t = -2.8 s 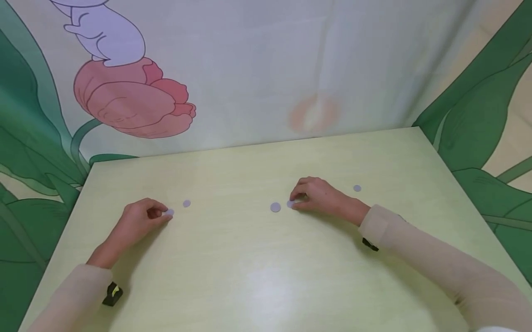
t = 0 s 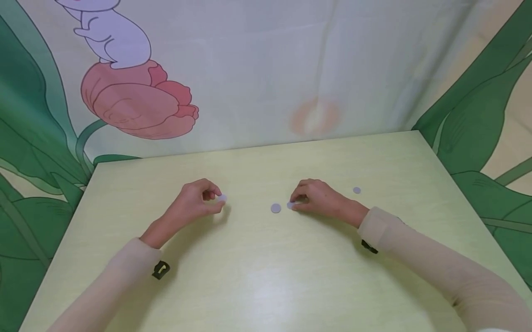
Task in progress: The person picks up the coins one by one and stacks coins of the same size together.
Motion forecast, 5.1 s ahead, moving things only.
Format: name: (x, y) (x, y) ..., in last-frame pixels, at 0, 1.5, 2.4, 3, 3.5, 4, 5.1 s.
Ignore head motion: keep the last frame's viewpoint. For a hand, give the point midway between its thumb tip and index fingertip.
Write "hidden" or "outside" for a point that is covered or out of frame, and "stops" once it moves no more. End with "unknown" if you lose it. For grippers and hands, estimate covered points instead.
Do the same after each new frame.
medium silver coin: (221, 198) (255, 195) (271, 194) (283, 197) (286, 201) (288, 205) (290, 205)
left hand: (221, 196) (251, 194) (264, 194) (274, 195) (277, 197) (279, 201) (282, 201)

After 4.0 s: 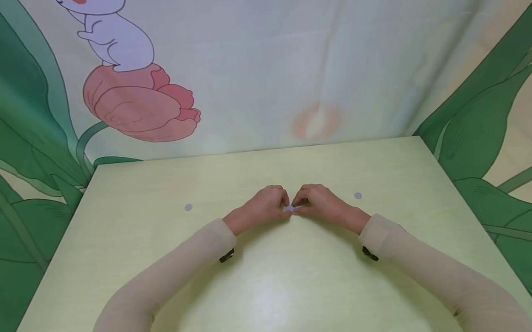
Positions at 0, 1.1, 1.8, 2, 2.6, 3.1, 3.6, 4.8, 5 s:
right hand: (284, 206) (287, 203) (287, 204) (287, 204) (298, 203) (337, 195) (347, 197) (342, 199) (342, 198)

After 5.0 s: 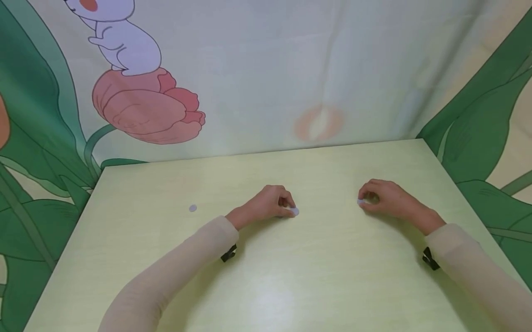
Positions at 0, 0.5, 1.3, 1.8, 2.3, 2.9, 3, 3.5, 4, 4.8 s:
small silver coin: (361, 202) (359, 202) (361, 206) (359, 207) (352, 207) (345, 205) (344, 205) (336, 203) (327, 202) (314, 205)
right hand: (344, 199) (343, 200) (345, 204) (345, 205) (337, 204) (331, 203) (330, 203) (323, 201) (315, 201) (303, 202)

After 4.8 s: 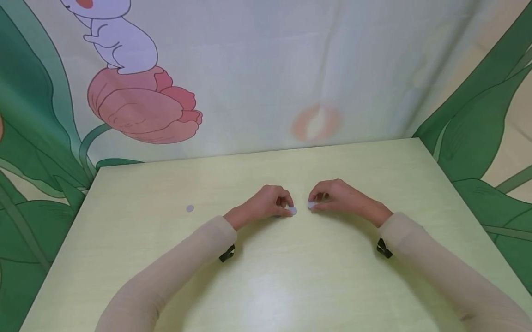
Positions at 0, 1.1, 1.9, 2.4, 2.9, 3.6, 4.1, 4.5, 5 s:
left hand: (283, 206) (283, 206) (283, 206) (275, 195) (238, 192) (202, 196) (185, 199) (186, 206) (190, 207)

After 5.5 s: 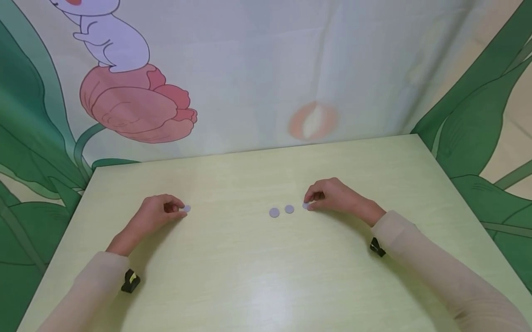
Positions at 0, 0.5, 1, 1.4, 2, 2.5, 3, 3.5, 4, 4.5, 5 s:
small silver coin: (186, 208) (188, 209) (187, 209) (189, 209) (195, 207) (200, 206) (206, 206) (210, 205) (211, 204) (217, 202) (225, 202)
left hand: (188, 206) (192, 205) (192, 205) (192, 205) (197, 203) (202, 203) (208, 203) (210, 202) (212, 202) (217, 200) (224, 200)

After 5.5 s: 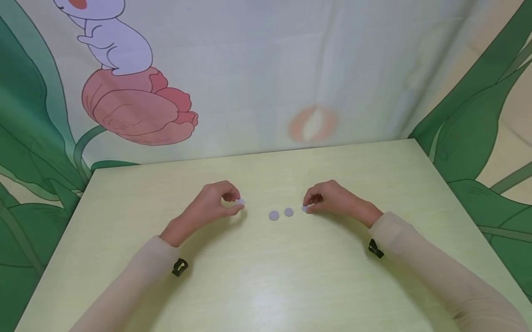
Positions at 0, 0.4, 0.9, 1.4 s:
small silver coin: (240, 202) (262, 200) (287, 203) hidden
left hand: (238, 201) (257, 199) (278, 200) unknown

